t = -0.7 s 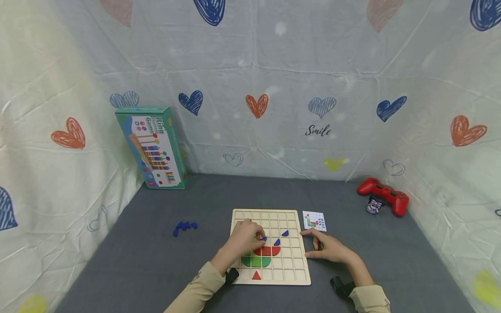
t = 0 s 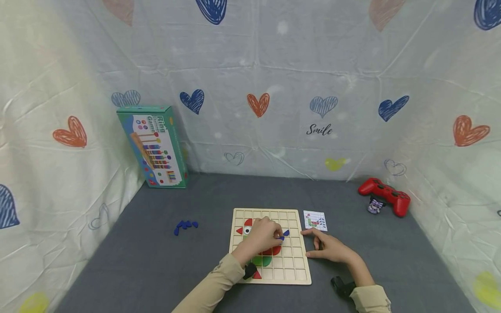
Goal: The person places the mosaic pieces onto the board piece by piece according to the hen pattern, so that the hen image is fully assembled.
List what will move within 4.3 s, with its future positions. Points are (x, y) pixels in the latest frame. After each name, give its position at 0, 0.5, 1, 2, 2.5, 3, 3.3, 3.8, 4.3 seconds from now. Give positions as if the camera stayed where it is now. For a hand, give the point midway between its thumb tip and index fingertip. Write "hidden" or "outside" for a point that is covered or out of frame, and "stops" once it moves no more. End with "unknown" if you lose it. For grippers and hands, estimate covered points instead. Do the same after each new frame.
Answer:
left hand: (281, 240) (285, 241) (287, 245) (272, 237) (251, 234) (227, 233) (213, 233) (192, 235) (180, 234)

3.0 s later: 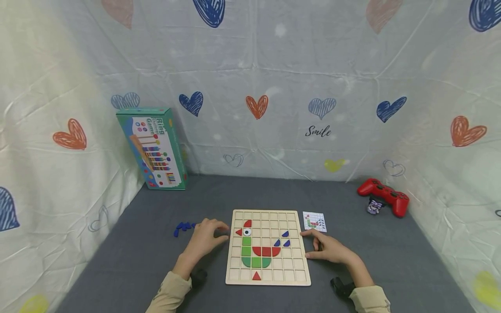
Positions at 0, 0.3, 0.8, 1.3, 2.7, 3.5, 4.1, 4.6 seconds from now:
blue semicircle mosaic piece: (176, 233) (176, 233) hidden hidden (191, 237) (217, 242) (236, 244) (257, 246)
left hand: (226, 234) (212, 234) (192, 236) (180, 235) (190, 239) (216, 245) (237, 247) (257, 249)

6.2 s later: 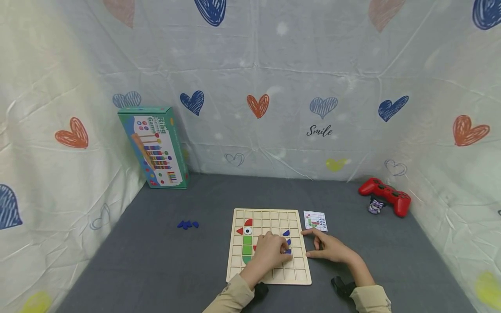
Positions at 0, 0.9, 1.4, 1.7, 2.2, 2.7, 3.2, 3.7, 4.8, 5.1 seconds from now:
blue semicircle mosaic piece: (181, 224) (181, 224) (181, 224) (181, 224) (181, 224) (181, 224) (181, 224) (181, 223) (191, 218) (200, 219)
left hand: (288, 254) (285, 252) (262, 242) (245, 236) (219, 230) (196, 229) (181, 226) (179, 225) (188, 220) (199, 221)

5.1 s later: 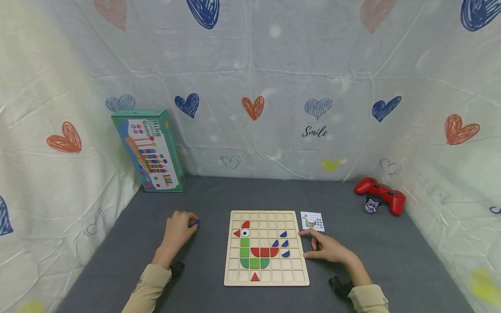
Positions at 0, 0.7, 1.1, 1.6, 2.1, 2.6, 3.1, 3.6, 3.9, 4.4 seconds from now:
blue semicircle mosaic piece: (196, 222) (226, 227) (240, 229) (254, 230) (266, 231) (276, 232) (288, 231) stops
left hand: (195, 224) (225, 228) (240, 230) (254, 231) (266, 233) (277, 233) (288, 232) (291, 234) stops

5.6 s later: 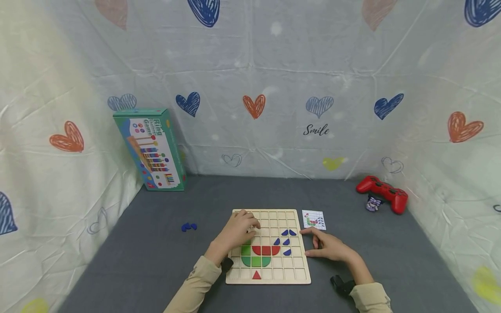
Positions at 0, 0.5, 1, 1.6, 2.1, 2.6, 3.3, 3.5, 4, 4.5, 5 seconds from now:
blue semicircle mosaic piece: (184, 229) (184, 229) hidden hidden hidden (185, 232) (200, 232) (209, 233) (223, 234) (236, 236) (247, 237)
left hand: (257, 231) (230, 230) (204, 229) (185, 232) (183, 232) (183, 235) (200, 234) (208, 235) (223, 237) (237, 238) (248, 238)

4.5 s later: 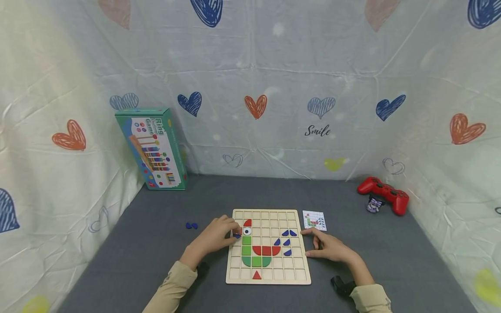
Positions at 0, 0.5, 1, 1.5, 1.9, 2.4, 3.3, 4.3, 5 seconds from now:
blue semicircle mosaic piece: (236, 236) (248, 237) (259, 238) (269, 239) (278, 239) (288, 239) (295, 242) stops
left hand: (237, 238) (249, 238) (259, 241) (269, 241) (279, 242) (288, 241) (296, 246) (290, 246) (274, 241)

